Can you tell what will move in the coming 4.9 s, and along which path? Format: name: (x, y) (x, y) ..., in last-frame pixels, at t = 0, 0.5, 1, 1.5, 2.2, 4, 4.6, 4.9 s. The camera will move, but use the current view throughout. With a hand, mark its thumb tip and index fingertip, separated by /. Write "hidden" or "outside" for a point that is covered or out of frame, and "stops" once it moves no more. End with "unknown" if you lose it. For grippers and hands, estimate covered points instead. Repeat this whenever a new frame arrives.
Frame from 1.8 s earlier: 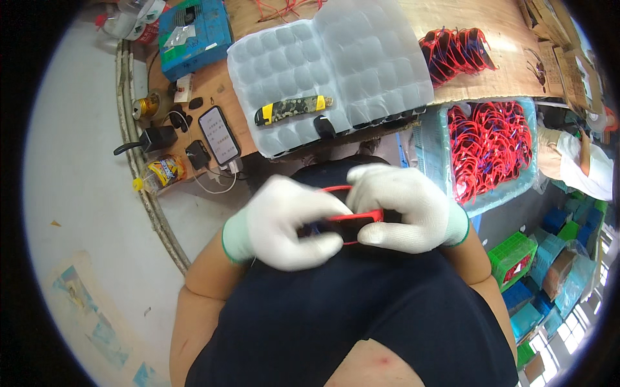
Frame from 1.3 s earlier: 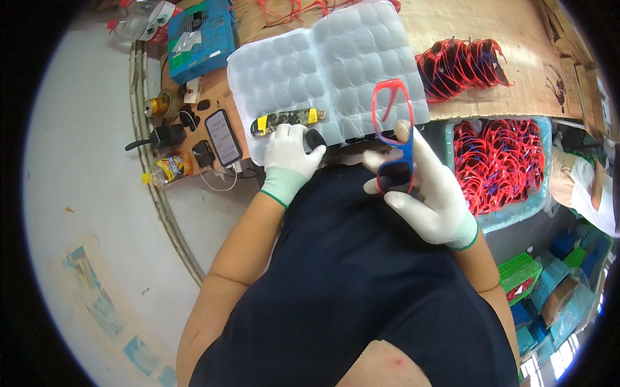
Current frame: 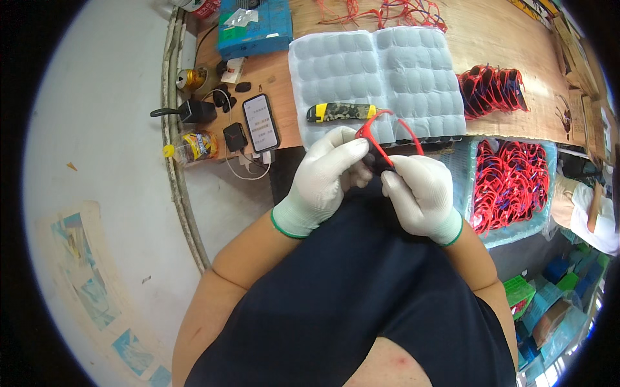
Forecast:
red and blue sunglasses frame: (382, 155) (364, 150) (376, 163) (445, 136) (507, 92) hidden hidden hidden
dark sunglass lens: (375, 157) (359, 138) (365, 157) (447, 138) hidden hidden hidden hidden
yellow camouflage utility knife: (342, 112) (342, 112) (342, 112) (342, 112) (342, 112) (346, 101) (273, 131) (342, 147)
thin white cover sheet: (378, 85) (378, 85) (378, 85) (378, 85) (378, 85) (360, 73) (339, 91) (344, 65)
left hand: (354, 139)/(368, 143) (357, 157)/(364, 154) (363, 176)/(361, 174) (439, 144)/(443, 138) (373, 136)/(368, 126) (346, 111)/(345, 93) (286, 141)/(272, 117) (335, 155)/(340, 134)
right hand: (387, 176)/(383, 168) (367, 169)/(366, 163) (373, 186)/(374, 176) (449, 163)/(447, 154) (514, 89)/(511, 95) (377, 136)/(382, 124) (371, 129)/(375, 127) (390, 89)/(394, 88)

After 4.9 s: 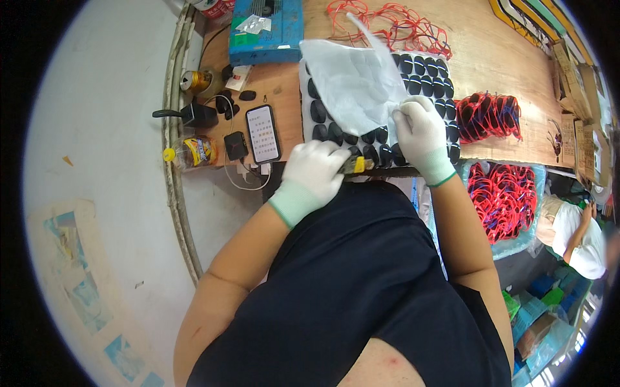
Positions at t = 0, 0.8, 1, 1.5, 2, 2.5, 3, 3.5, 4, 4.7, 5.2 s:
yellow camouflage utility knife: (347, 165) (356, 157) (356, 157) (356, 157) (356, 157) (356, 157) (356, 157) hidden hidden hidden hidden
thin white cover sheet: (354, 85) (357, 97) (409, 77) (439, 192) (531, 267) (490, 167) (488, 172) stops
stack of red sunglasses: (487, 117) (487, 117) (487, 117) (487, 117) (487, 117) (487, 117) (487, 117) (486, 115) (500, 124) (490, 119) (498, 119)
left hand: (339, 173)/(345, 152) (371, 107)/(381, 96) (412, 105)/(415, 83) (436, 199)/(449, 177) (422, 164)/(427, 151) (434, 178)/(435, 163) (464, 167)/(469, 153) (471, 108)/(454, 90) (491, 107)/(481, 96) (465, 104)/(444, 95) (474, 103)/(474, 100)
right hand: (398, 114)/(401, 114) (397, 150)/(399, 144) (396, 157)/(399, 152) (428, 203)/(456, 177) (526, 254)/(523, 254) (487, 170)/(489, 170) (506, 157)/(503, 158) (492, 112)/(499, 100) (506, 134)/(511, 126) (503, 132)/(508, 130) (509, 130)/(507, 134)

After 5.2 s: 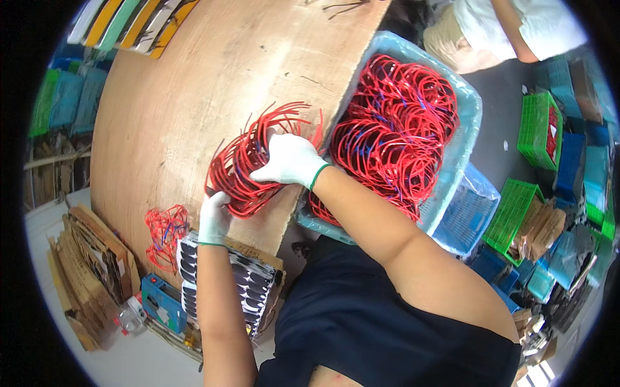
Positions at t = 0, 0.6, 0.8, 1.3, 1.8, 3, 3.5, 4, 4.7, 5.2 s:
stack of red sunglasses: (252, 163) (397, 142) (438, 142) (437, 132) (437, 132) (437, 132) (437, 132) (437, 132) (437, 132) hidden
left hand: (228, 197)/(231, 178) (349, 120)/(357, 94) (428, 106)/(429, 76) (353, 134)/(351, 106) (304, 170)/(290, 139) (310, 168)/(297, 138) (312, 171)/(298, 141) (315, 171)/(300, 143) (192, 320)/(179, 304) unknown
right hand: (258, 176)/(278, 145) (405, 158)/(419, 141) (434, 161)/(442, 153) (445, 166)/(449, 172) (422, 113)/(445, 98) (425, 150)/(455, 143) (437, 119)/(466, 114) (419, 104)/(439, 93) (391, 165)/(415, 154) (354, 225)/(377, 202)

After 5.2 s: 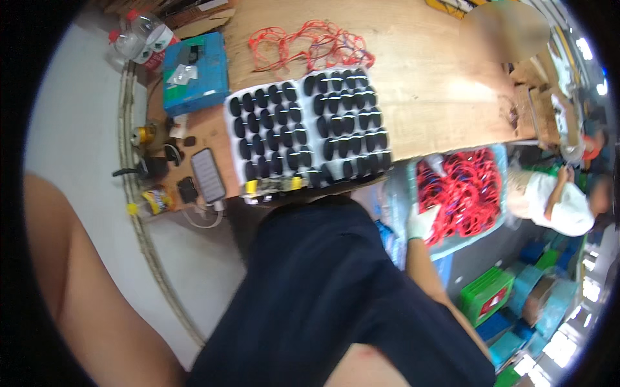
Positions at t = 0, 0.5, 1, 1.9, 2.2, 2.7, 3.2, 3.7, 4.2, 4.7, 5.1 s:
red and blue sunglasses frame: (268, 46) (268, 46) (265, 50) (217, 133) (227, 165) (286, 180) (296, 166) (306, 160) (325, 165) (302, 172) (287, 189)
dark sunglass lens: hidden (360, 74) (360, 74) (368, 76) (381, 95) (308, 203) (318, 163) (331, 145) (357, 168) (328, 193) (275, 217)
dark sunglass lens: hidden hidden hidden hidden hidden (396, 94) (396, 94) (377, 90) hidden hidden hidden
right hand: (416, 204)/(440, 204) (401, 150)/(419, 142) (383, 127)/(409, 117) (368, 83)/(369, 84) (379, 110)/(374, 102) (305, 195)/(304, 181) (387, 110)/(388, 103) (378, 90)/(377, 87) (354, 160)/(345, 172) (326, 178)/(318, 190) (293, 209)/(292, 211)

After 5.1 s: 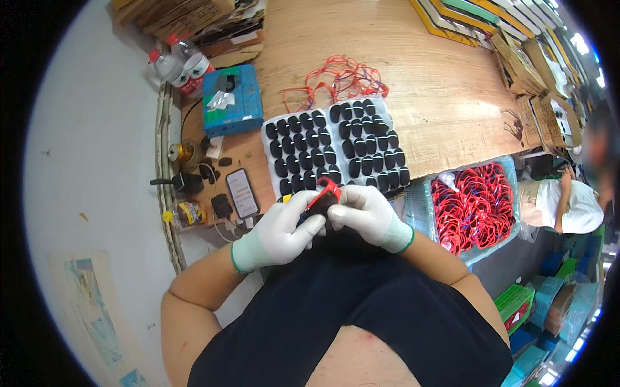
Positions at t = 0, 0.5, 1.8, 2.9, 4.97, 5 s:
red and blue sunglasses frame: (323, 198) (313, 183) (311, 184) (337, 214) (328, 175) (328, 174)
dark sunglass lens: (324, 204) (317, 190) (309, 188) (331, 221) hidden hidden
left hand: (321, 219)/(325, 202) (318, 205)/(315, 179) (297, 196)/(303, 202) (331, 231)/(340, 215) (314, 184)/(313, 185) (316, 184)/(315, 185)
right hand: (331, 209)/(330, 213) (324, 192)/(324, 205) (317, 194)/(311, 197) (344, 228)/(346, 209) (327, 196)/(328, 187) (326, 194)/(329, 184)

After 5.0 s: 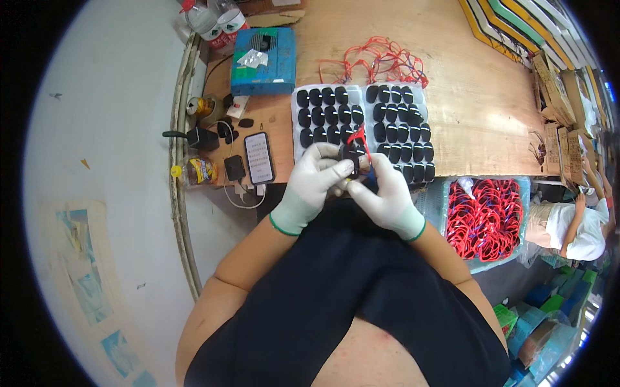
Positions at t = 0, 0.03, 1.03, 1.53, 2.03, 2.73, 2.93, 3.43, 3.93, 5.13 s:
red and blue sunglasses frame: (361, 155) (362, 154) (351, 155) (357, 165) (355, 166) (352, 165) (350, 168) (351, 170) (362, 173) (335, 188)
dark sunglass lens: (350, 159) (349, 160) (352, 161) (352, 170) (355, 170) (352, 169) (348, 175) (351, 172) (361, 171) (338, 196)
left hand: (345, 162)/(342, 162) (347, 162)/(344, 163) (338, 149)/(347, 153) (342, 156)/(351, 161) (346, 167)/(352, 171) (337, 160)/(349, 165) (336, 162)/(348, 170) (344, 178)/(346, 179) (356, 186)/(353, 189) (332, 201)/(344, 192)
right hand: (356, 177)/(359, 168) (356, 174)/(361, 165) (365, 167)/(357, 167) (363, 178)/(365, 177) (364, 183)/(359, 181) (362, 177)/(358, 187) (358, 182)/(360, 190) (360, 187)/(356, 187) (363, 191)/(362, 190) (347, 202)/(359, 208)

